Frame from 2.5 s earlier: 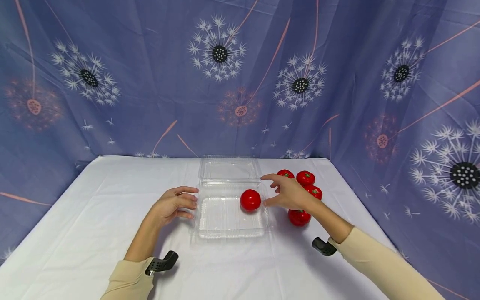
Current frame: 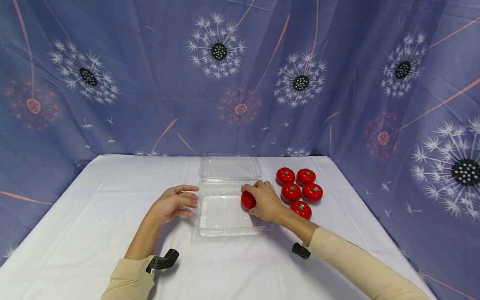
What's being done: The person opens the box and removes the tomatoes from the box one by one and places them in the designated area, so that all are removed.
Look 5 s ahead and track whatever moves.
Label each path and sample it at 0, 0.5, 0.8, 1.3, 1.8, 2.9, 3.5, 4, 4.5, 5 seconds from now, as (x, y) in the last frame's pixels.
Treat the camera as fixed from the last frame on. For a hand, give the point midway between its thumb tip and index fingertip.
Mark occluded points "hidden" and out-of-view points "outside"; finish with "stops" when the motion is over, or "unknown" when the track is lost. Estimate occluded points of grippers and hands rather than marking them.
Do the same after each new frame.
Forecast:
red tomato: (248, 199) (248, 200) (249, 200) (249, 201) (248, 195) (254, 190) (261, 186) (280, 182) (301, 183) (318, 191)
right hand: (246, 203) (245, 203) (245, 203) (245, 203) (243, 199) (249, 191) (259, 188) (278, 183) (299, 183) (318, 191)

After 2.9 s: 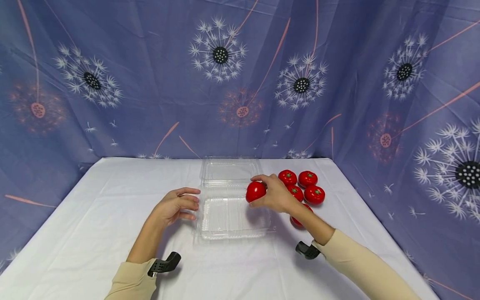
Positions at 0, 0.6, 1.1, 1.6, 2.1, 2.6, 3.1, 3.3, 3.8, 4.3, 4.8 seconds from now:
red tomato: (256, 193) (263, 188) (282, 185) (303, 186) (320, 193) (327, 203) (326, 210) stops
right hand: (250, 194) (260, 190) (279, 185) (300, 185) (320, 194) (328, 205) (328, 213) stops

